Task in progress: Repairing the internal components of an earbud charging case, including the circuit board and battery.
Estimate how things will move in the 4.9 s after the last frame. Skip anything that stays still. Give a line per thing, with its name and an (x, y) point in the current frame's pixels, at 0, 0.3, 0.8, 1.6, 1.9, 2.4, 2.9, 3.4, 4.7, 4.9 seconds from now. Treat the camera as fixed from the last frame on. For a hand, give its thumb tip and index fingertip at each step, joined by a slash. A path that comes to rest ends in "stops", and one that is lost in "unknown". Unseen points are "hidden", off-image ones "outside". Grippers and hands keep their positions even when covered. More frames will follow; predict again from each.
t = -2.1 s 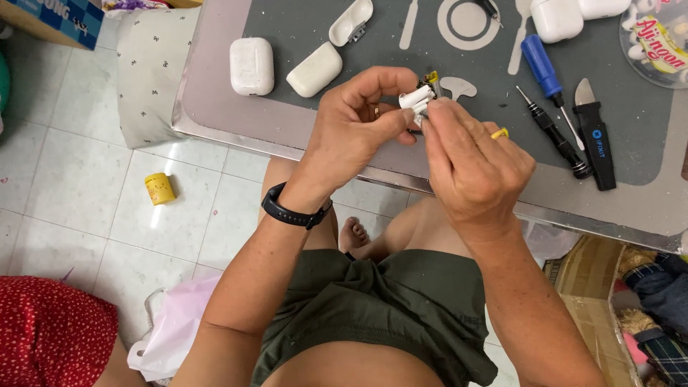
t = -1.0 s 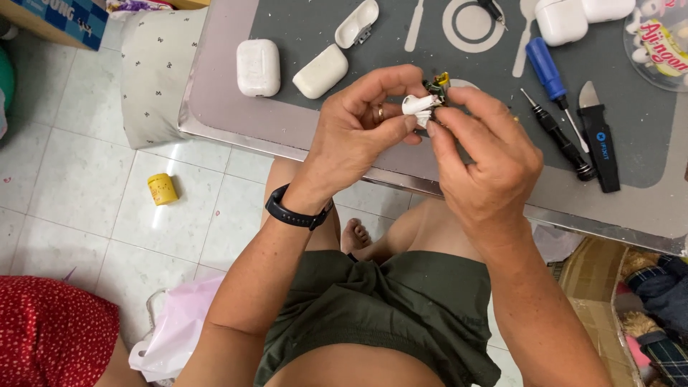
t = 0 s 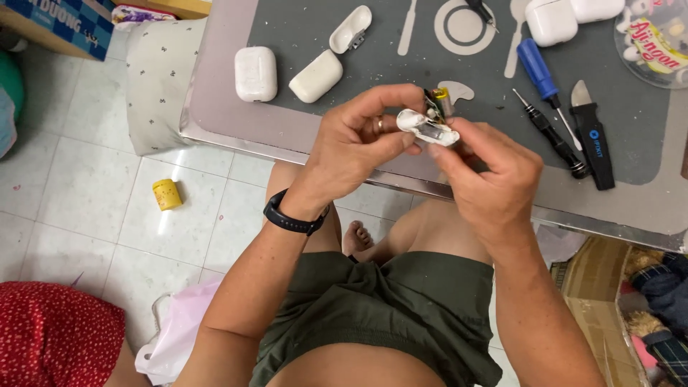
white earbud case inner assembly with circuit board and battery: (429, 121) (424, 119) (419, 121) (420, 129) (424, 129) (417, 129) (416, 131) (416, 132) (417, 134) (418, 129)
left hand: (410, 142)/(420, 98) (419, 139)/(417, 88) (420, 139)/(420, 82) (408, 149)/(420, 96) (400, 148)/(419, 103) (417, 148)/(416, 98) (413, 148)/(413, 94) (409, 160)/(415, 99) (414, 145)/(411, 91) (413, 138)/(408, 79)

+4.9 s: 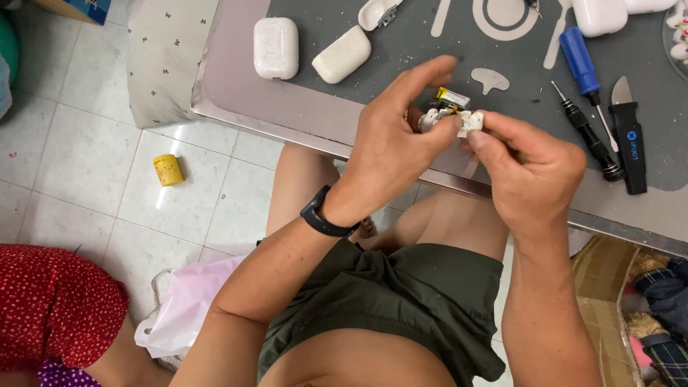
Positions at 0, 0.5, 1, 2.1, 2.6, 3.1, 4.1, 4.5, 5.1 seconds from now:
white earbud case inner assembly with circuit board and battery: (453, 116) (455, 114) (456, 116) (451, 121) (444, 123) (447, 122) (440, 130) (438, 131) (447, 134)
blue-handled screwdriver: (587, 81) (587, 81) (587, 81) (587, 81) (587, 81) (587, 81) (587, 81) (560, 82) (540, 185)
left hand: (447, 126)/(450, 60) (431, 127)/(452, 82) (440, 146)/(458, 86) (438, 137)/(452, 126) (430, 144)/(433, 114) (427, 146)/(425, 129) (433, 150)/(420, 141) (433, 149)/(418, 138) (436, 152)/(425, 141)
right hand: (475, 138)/(479, 116) (482, 132)/(484, 115) (476, 137)/(482, 119) (459, 150)/(467, 126) (462, 145)/(467, 121) (528, 154)/(544, 134) (581, 178)/(591, 174) (568, 96)/(588, 86) (528, 207)/(550, 197)

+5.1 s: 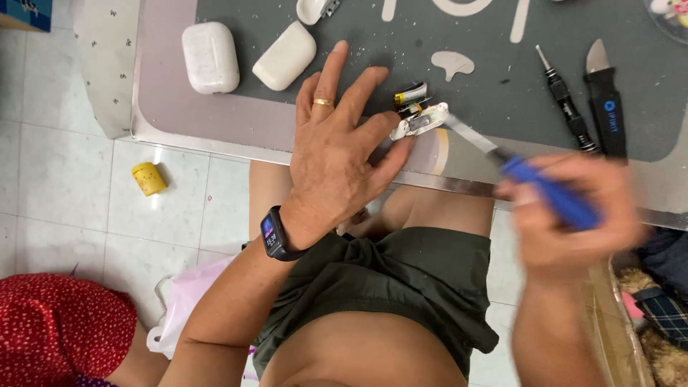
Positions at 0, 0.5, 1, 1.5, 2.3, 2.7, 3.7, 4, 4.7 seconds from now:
blue-handled screwdriver: (521, 172) (483, 184) (469, 178) (477, 190) (492, 190) (478, 189) (486, 191) (477, 190) (483, 188)
right hand: (519, 184)/(542, 172) (486, 189)/(489, 168) (480, 183)/(479, 164) (480, 194)/(485, 176) (486, 193)/(494, 178) (467, 194)/(470, 185) (471, 196)/(478, 186) (466, 199)/(472, 189) (470, 196)/(475, 184)

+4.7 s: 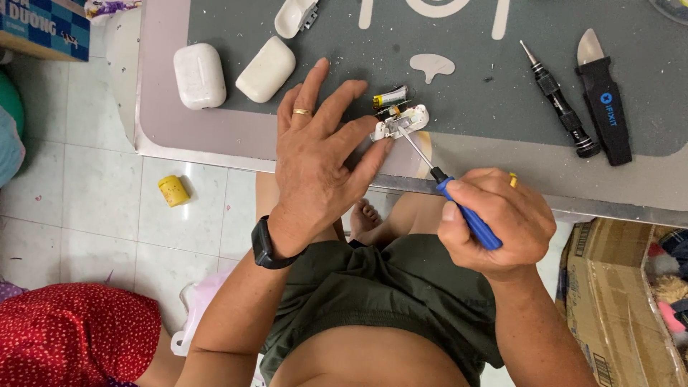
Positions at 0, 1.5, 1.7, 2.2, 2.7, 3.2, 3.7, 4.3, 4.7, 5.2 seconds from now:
white earbud case inner assembly with circuit board and battery: (399, 116) (401, 116) (404, 115) (401, 116) (400, 116) (405, 127) stops
blue-handled screwdriver: (451, 191) hidden (550, 202) (456, 203) (448, 194) (639, 97) (608, 81) stops
left hand: (389, 141)/(377, 129) (394, 126)/(378, 110) (397, 135)/(382, 109) (394, 141)/(386, 121) (393, 141)/(385, 122) (386, 158)/(387, 114) (372, 126)/(382, 109) (378, 114)/(386, 109) (375, 117)/(412, 102) (382, 107)/(411, 81)
right hand: (455, 198)/(456, 186) outside (512, 232)/(551, 174) (457, 210)/(464, 186) (455, 197)/(456, 174) (628, 116)/(650, 91) (470, 130)/(465, 111) (427, 143)/(434, 122) stops

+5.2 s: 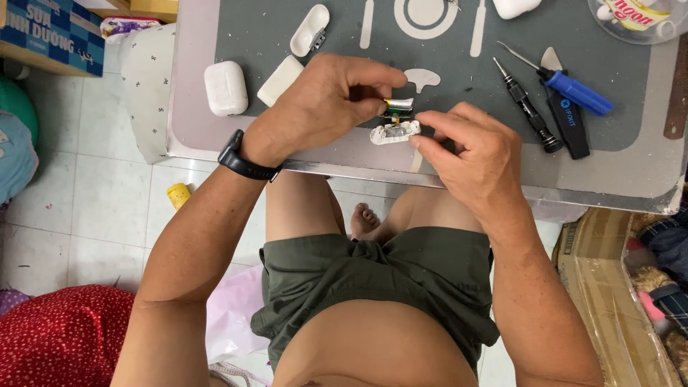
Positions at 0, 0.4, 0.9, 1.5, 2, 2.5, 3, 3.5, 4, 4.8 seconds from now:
white earbud case inner assembly with circuit board and battery: (396, 125) (395, 129) (402, 128) (391, 135) (390, 135) (396, 133) (401, 131) (406, 130) stops
left hand: (378, 107)/(402, 85) (379, 125)/(407, 100) (388, 151)/(414, 144) (379, 131)/(364, 111) (369, 126)/(373, 122) (381, 126)/(389, 120) (388, 131)/(398, 114) (389, 133)/(406, 102) (391, 135)/(398, 121) (399, 152)/(414, 117)

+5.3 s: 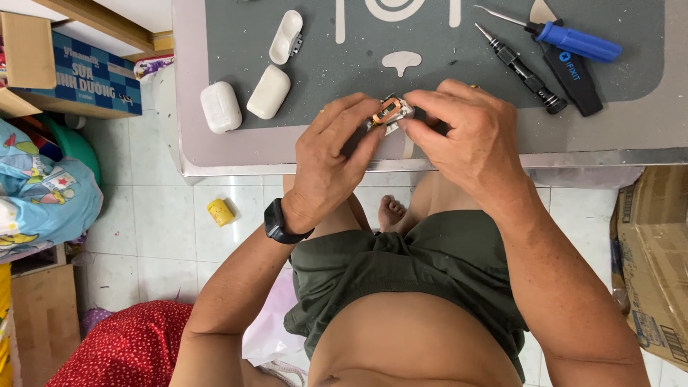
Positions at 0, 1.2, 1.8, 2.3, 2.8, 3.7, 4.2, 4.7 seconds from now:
left hand: (380, 134)/(379, 110) (390, 141)/(395, 99) (380, 142)/(391, 104) (376, 140)/(383, 102) (369, 132)/(375, 110) (371, 109)/(376, 103) (368, 94)/(377, 94) (367, 92)/(378, 95)
right hand: (408, 120)/(406, 99) (415, 125)/(411, 102) (409, 127)/(404, 111) (411, 119)/(404, 123) (414, 121)/(398, 119) (399, 124)/(394, 90) (406, 106)/(395, 82) (400, 101)/(399, 104)

